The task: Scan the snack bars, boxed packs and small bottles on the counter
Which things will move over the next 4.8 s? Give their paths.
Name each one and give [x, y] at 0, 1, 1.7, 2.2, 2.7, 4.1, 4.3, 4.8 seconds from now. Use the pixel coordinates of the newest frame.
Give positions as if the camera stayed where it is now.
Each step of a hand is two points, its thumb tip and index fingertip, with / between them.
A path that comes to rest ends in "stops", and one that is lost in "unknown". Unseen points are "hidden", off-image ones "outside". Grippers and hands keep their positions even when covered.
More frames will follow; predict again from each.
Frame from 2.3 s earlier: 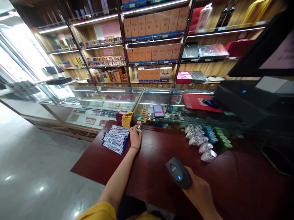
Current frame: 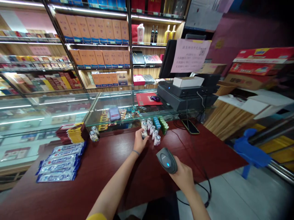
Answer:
gray handheld barcode scanner: [167, 161] [135, 171] [137, 169] [138, 168] [139, 168] [164, 160] [164, 159] [151, 159]
small cream bottle with silver cap: [144, 134] [113, 145] [93, 144] stops
small cream bottle with silver cap: [144, 126] [144, 126] [144, 126] [144, 126] [144, 126] [144, 129] [141, 131] [118, 144]
left hand: [147, 136]/[144, 130] [110, 146]/[110, 138] [96, 145]/[90, 140] [96, 146]/[91, 139] [96, 144]/[86, 140] [146, 131]/[145, 125] [142, 132]/[140, 126] [115, 143]/[113, 137]
right hand: [172, 167]/[170, 160] [143, 172]/[138, 166] [144, 171]/[139, 163] [144, 170]/[140, 162] [147, 170]/[142, 161] [170, 165]/[168, 157] [168, 164]/[167, 157] [155, 163]/[154, 156]

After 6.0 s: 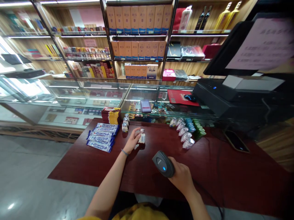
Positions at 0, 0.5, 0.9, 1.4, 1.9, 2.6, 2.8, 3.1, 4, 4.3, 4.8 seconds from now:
gray handheld barcode scanner: [164, 164] [165, 163] [165, 162] [172, 162] [190, 164] [194, 164] [194, 164] [193, 165] [160, 158] [161, 162] [162, 162]
small cream bottle with silver cap: [142, 136] [126, 132] [125, 130] [124, 133] stops
small cream bottle with silver cap: [173, 122] [173, 122] [173, 122] [173, 122] [173, 122] [172, 122] [171, 122] [170, 123] [139, 136] [139, 136] [141, 138]
left hand: [141, 135]/[140, 128] [128, 133]/[125, 128] [127, 134]/[124, 128] [136, 133]/[129, 130] [165, 129]/[164, 121] [174, 126]/[172, 118] [175, 126]/[171, 119] [172, 125]/[168, 119] [137, 134]/[137, 128] [137, 134]/[137, 128] [140, 138]/[138, 128]
right hand: [171, 169]/[167, 160] [173, 167]/[168, 159] [173, 167]/[168, 159] [179, 167]/[176, 158] [197, 170]/[194, 161] [201, 169]/[199, 160] [201, 169]/[199, 161] [202, 172]/[198, 162] [167, 164]/[166, 152] [168, 166]/[164, 159] [170, 166]/[166, 157]

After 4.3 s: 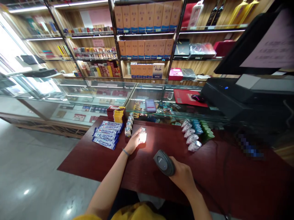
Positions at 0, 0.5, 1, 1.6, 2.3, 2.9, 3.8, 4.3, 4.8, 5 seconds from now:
gray handheld barcode scanner: [164, 163] [166, 163] [167, 162] [167, 163] [191, 169] [230, 179] [201, 170] [167, 165] stops
small cream bottle with silver cap: [143, 136] [145, 137] [126, 136] stops
small pink bottle with silver cap: [194, 146] [194, 146] [194, 146] [194, 146] [194, 146] [196, 145] [158, 138] [146, 134] [146, 134] [143, 132]
left hand: [141, 133]/[141, 128] [144, 137]/[142, 127] [131, 140]/[126, 135] [128, 140]/[125, 134] [156, 141]/[153, 133] [199, 152]/[199, 140] [158, 136]/[155, 128] [145, 132]/[144, 126] [145, 132]/[142, 125] [145, 133]/[140, 125]
right hand: [172, 168]/[168, 160] [174, 168]/[170, 158] [174, 168]/[171, 158] [174, 167]/[171, 159] [199, 174]/[197, 165] [235, 186]/[236, 180] [207, 175]/[208, 166] [175, 170]/[172, 156] [176, 170]/[172, 159] [177, 169]/[173, 159]

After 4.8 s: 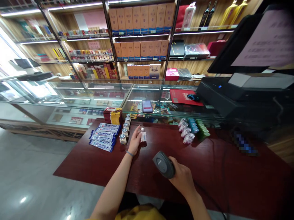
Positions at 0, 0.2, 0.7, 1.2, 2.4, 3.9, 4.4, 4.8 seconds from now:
gray handheld barcode scanner: [164, 165] [165, 164] [170, 163] [173, 162] [196, 170] [184, 162] [165, 163] [166, 162]
small pink bottle with silver cap: [143, 135] [140, 133] [138, 125] [138, 118] stops
small pink bottle with silver cap: [189, 138] [189, 138] [189, 138] [189, 138] [189, 138] [148, 133] [145, 134] [144, 133]
left hand: [142, 133]/[139, 126] [141, 134]/[137, 126] [140, 126]/[139, 121] [139, 120]/[138, 115] [166, 132]/[164, 126] [147, 132]/[146, 126] [144, 132]/[145, 127] [144, 132]/[140, 124]
right hand: [173, 169]/[169, 158] [174, 168]/[169, 159] [176, 166]/[173, 158] [180, 165]/[176, 157] [204, 177]/[201, 166] [189, 165]/[190, 157] [173, 167]/[168, 159] [175, 167]/[170, 157]

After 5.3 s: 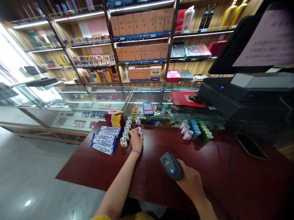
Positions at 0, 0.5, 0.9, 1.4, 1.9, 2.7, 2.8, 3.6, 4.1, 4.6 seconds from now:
gray handheld barcode scanner: [172, 166] [174, 167] [174, 168] [197, 169] [222, 175] [216, 174] [208, 171] [169, 169] [170, 168] [174, 168]
small pink bottle with silver cap: [139, 131] [139, 124] stops
small pink bottle with silver cap: [188, 134] [188, 134] [188, 134] [188, 134] [189, 134] [175, 134] [165, 134] [147, 136] [142, 134] [139, 130]
left hand: [141, 133]/[139, 128] [140, 127]/[138, 121] [143, 126]/[136, 119] [165, 133]/[162, 124] [192, 142]/[190, 130] [177, 137]/[173, 128] [166, 136]/[162, 126] [146, 136]/[144, 129] [144, 136]/[142, 129] [140, 132]/[139, 126]
right hand: [180, 170]/[176, 162] [184, 171]/[178, 162] [184, 172]/[179, 161] [205, 178]/[201, 168] [230, 183]/[229, 177] [222, 182]/[223, 173] [214, 178]/[215, 170] [178, 174]/[172, 165] [180, 172]/[174, 161] [182, 172]/[178, 161]

